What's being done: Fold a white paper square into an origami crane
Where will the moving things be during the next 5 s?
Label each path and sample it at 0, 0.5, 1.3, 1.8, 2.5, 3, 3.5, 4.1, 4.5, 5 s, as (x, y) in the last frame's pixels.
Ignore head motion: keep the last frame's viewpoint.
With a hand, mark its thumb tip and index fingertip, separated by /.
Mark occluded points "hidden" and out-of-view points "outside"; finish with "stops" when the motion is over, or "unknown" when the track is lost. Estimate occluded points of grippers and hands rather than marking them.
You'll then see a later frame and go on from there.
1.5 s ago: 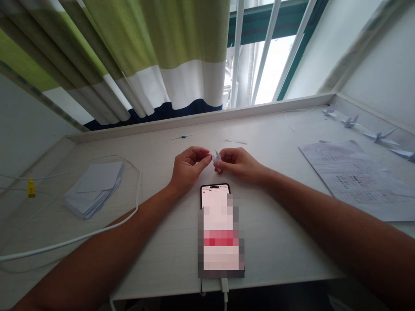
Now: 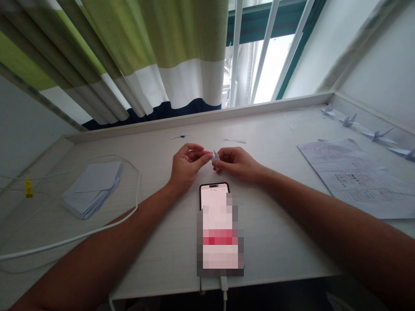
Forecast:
left hand: (214, 155)/(201, 150) (207, 152)/(206, 151) (214, 156)/(213, 155) stops

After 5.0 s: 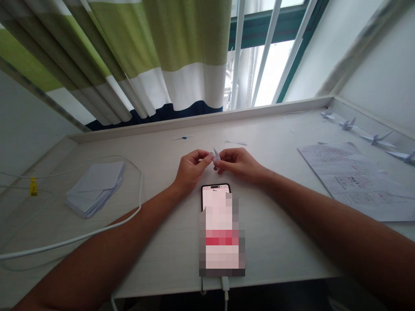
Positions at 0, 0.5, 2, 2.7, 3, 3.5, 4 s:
white origami crane: (216, 158) (214, 157) (217, 162) (220, 160) (230, 154) outside outside
left hand: (216, 155)/(212, 157) (212, 153)/(210, 155) (216, 158)/(215, 160) (217, 157)/(216, 158) (227, 151)/(226, 152) (412, 131)/(381, 134) outside
right hand: (213, 165)/(215, 165) (215, 164)/(214, 155) (215, 154)/(216, 157) (218, 147)/(220, 155) (226, 147)/(228, 150) outside/(409, 136) outside

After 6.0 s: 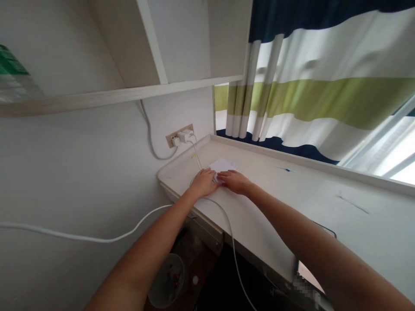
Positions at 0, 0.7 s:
left hand: (219, 183)/(218, 175) (224, 178)/(219, 159)
right hand: (222, 184)/(217, 179) (230, 162)/(229, 165)

